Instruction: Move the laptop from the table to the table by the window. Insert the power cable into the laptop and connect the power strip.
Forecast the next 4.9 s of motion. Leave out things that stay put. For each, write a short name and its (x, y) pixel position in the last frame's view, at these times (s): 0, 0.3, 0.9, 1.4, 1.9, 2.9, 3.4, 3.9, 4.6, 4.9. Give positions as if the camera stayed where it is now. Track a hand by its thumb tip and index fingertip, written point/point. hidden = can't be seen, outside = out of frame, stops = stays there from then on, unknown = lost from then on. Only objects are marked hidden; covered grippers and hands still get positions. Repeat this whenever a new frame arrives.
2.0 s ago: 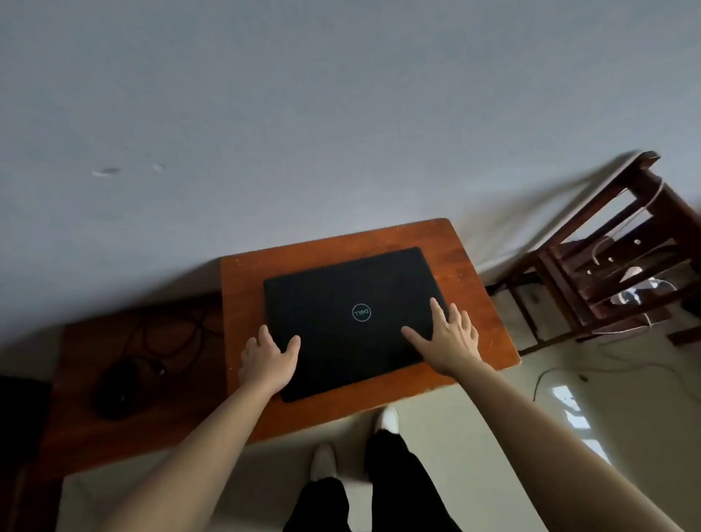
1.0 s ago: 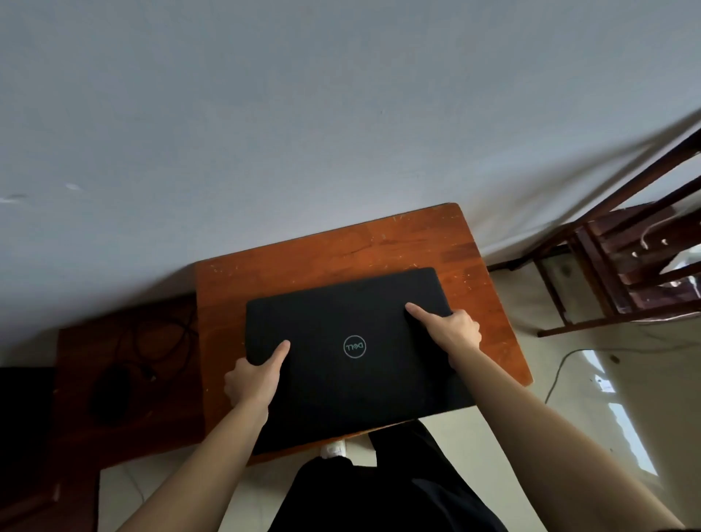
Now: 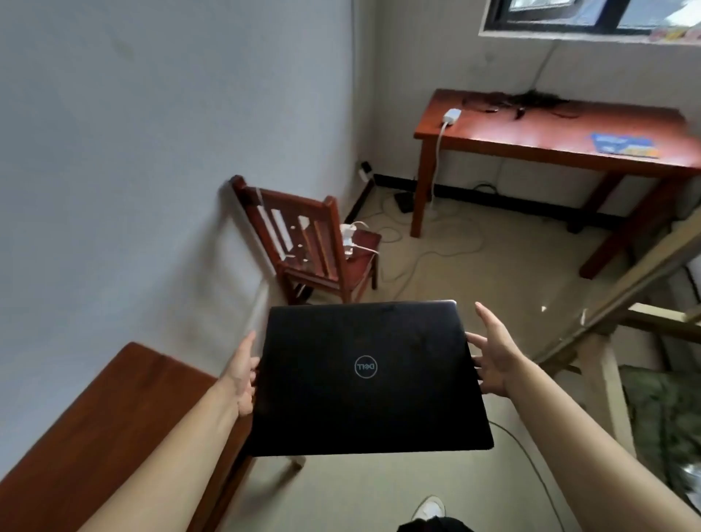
black Dell laptop: (366, 373) (461, 312) (502, 208) (547, 144) (562, 115) (542, 123) (545, 128) stops
left hand: (258, 327)/(273, 359) (359, 251)/(368, 283) (441, 164)/(437, 192) (501, 112)/(504, 131) (519, 95)/(523, 106) (510, 103)/(507, 119) (514, 105)/(500, 125) (515, 107)/(499, 124) (511, 98)/(502, 105) (502, 106)/(493, 108)
right hand: (472, 302)/(451, 334) (581, 255)/(542, 290) (597, 169)/(567, 203) (626, 120)/(602, 138) (624, 88)/(603, 109) (583, 101)/(572, 117) (583, 107)/(575, 123) (580, 113)/(582, 132) (555, 107)/(553, 110) (532, 109)/(537, 112)

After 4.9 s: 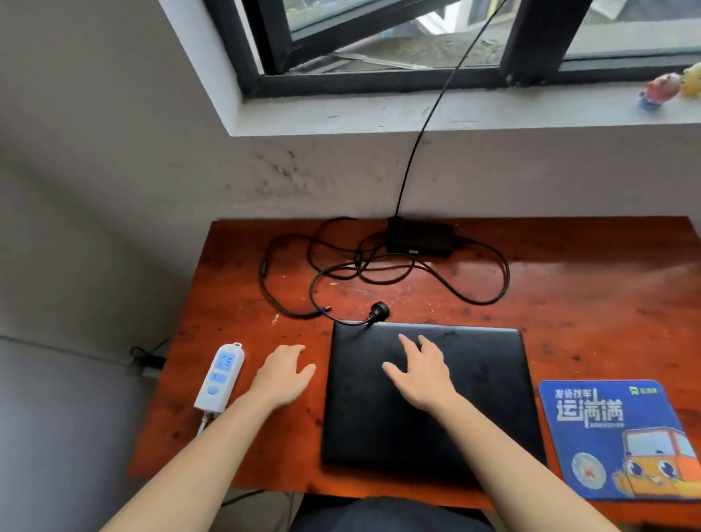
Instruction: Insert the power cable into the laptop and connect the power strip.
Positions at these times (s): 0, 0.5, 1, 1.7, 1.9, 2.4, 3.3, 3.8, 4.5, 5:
black Dell laptop: (429, 395) (429, 395) (429, 395) (429, 395) (429, 395) (429, 395) (429, 395) (425, 396) (424, 381) (427, 381)
left hand: (312, 362)/(301, 344) (319, 330)/(314, 304) (294, 356)/(304, 347) (310, 339)/(319, 329) (310, 335)/(321, 327) (311, 333)/(324, 327) (313, 351)/(317, 333) (337, 367)/(336, 368) (344, 354)/(345, 356) (333, 366)/(328, 356)
right hand: (386, 363)/(403, 335) (373, 380)/(398, 341) (318, 383)/(371, 336) (309, 396)/(360, 339) (307, 396)/(360, 338) (307, 394)/(360, 338) (409, 372)/(442, 352) (477, 354)/(528, 366) (484, 344)/(516, 344) (394, 318)/(393, 289)

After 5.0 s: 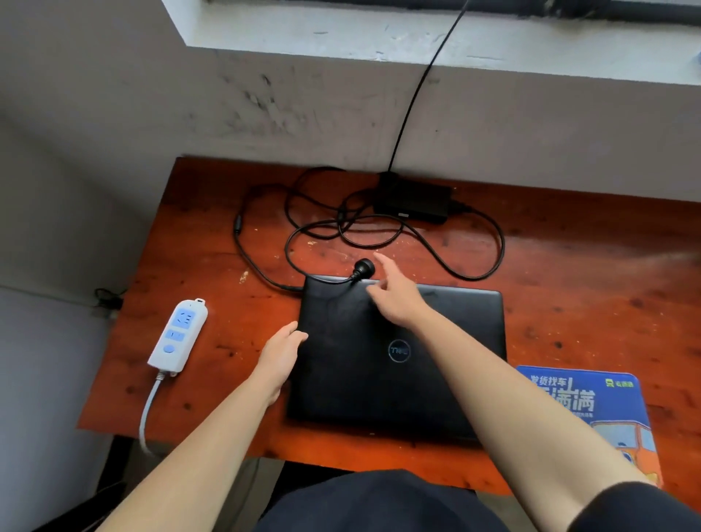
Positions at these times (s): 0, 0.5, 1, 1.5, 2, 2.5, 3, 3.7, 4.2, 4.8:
black power cable with adapter: (359, 225) (362, 228) (356, 226) (323, 234) (306, 246) (306, 252) (305, 250) (305, 247) (296, 249) (273, 260)
white power strip with blue sockets: (177, 335) (177, 335) (181, 335) (187, 339) (140, 341) (154, 353) (162, 347) (165, 342) (152, 340) (135, 344)
left hand: (301, 335)/(298, 322) (264, 372)/(257, 363) (189, 357)/(167, 335) (185, 367)/(167, 339) (148, 375)/(114, 352) (158, 388)/(122, 359) (161, 386)/(124, 355) (146, 392)/(128, 368) (154, 374)/(132, 352) (114, 389)/(127, 366)
right hand: (372, 288)/(375, 256) (353, 302)/(358, 304) (309, 308)/(317, 270) (230, 350)/(215, 332) (160, 368)/(160, 371) (169, 372)/(154, 347) (180, 360)/(176, 326) (199, 351)/(194, 349) (154, 368)/(190, 374) (121, 398)/(164, 398)

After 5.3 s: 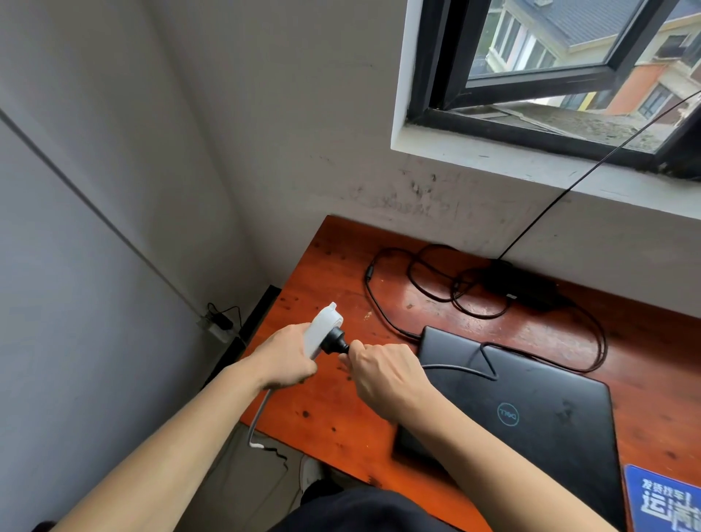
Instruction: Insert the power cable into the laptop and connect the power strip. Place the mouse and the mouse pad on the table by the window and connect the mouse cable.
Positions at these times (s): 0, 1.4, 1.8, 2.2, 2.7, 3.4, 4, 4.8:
black power cable with adapter: (469, 294) (463, 291) (453, 290) (450, 291) (452, 287) (491, 291) hidden hidden
white power strip with blue sockets: (319, 331) (285, 335) (293, 332) (296, 335) (298, 323) (293, 323) (293, 323) hidden
left hand: (309, 370)/(317, 352) (298, 353)/(290, 345) (307, 342)/(289, 335) (306, 341)/(291, 333) (306, 328)/(290, 316) (299, 344)/(276, 315) unknown
right hand: (341, 350)/(361, 361) (429, 371)/(430, 368) (418, 338)/(427, 340) (402, 313)/(419, 308) (406, 346)/(414, 320) (386, 321)/(391, 290) outside unknown

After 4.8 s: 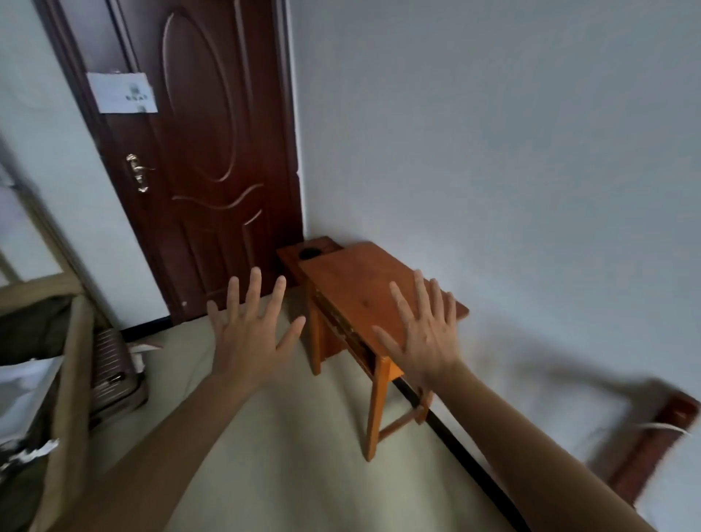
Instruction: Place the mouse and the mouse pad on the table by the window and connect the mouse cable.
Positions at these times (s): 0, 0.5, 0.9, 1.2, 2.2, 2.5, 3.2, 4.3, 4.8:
black wired mouse: (310, 253) (310, 253) (310, 253) (310, 253) (310, 253) (310, 253) (308, 252) (308, 197) (301, 205)
left hand: (300, 317)/(279, 283) (258, 224)/(240, 205) (242, 197)/(231, 186) (264, 194)/(259, 184) (309, 207)/(315, 201) (306, 234)/(314, 231) (307, 252)/(316, 247) (297, 201)/(310, 192) (288, 213)/(303, 199)
right hand: (375, 324)/(394, 283) (302, 231)/(312, 209) (285, 211)/(295, 195) (303, 206)/(314, 194) (321, 230)/(337, 228) (311, 248)/(325, 250) (319, 257)/(328, 258) (307, 213)/(308, 217) (242, 236)/(245, 238)

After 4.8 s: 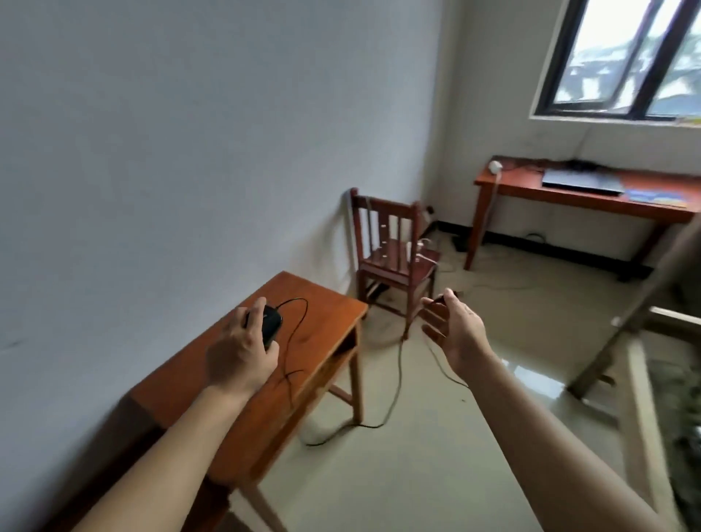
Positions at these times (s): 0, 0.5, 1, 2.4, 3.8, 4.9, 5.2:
black wired mouse: (263, 327) (463, 275) (506, 223) (625, 147) (645, 184) (653, 200) (649, 199)
left hand: (274, 356)/(264, 312) (477, 288)/(472, 259) (514, 228)/(504, 208) (628, 148)/(627, 140) (658, 180)/(644, 180) (669, 196)/(646, 194) (667, 192)/(641, 196)
right hand: (444, 291)/(437, 300) (579, 289)/(571, 294) (606, 231)/(597, 235) outside/(695, 143) (658, 192)/(666, 199) outside (695, 167)/(690, 165)

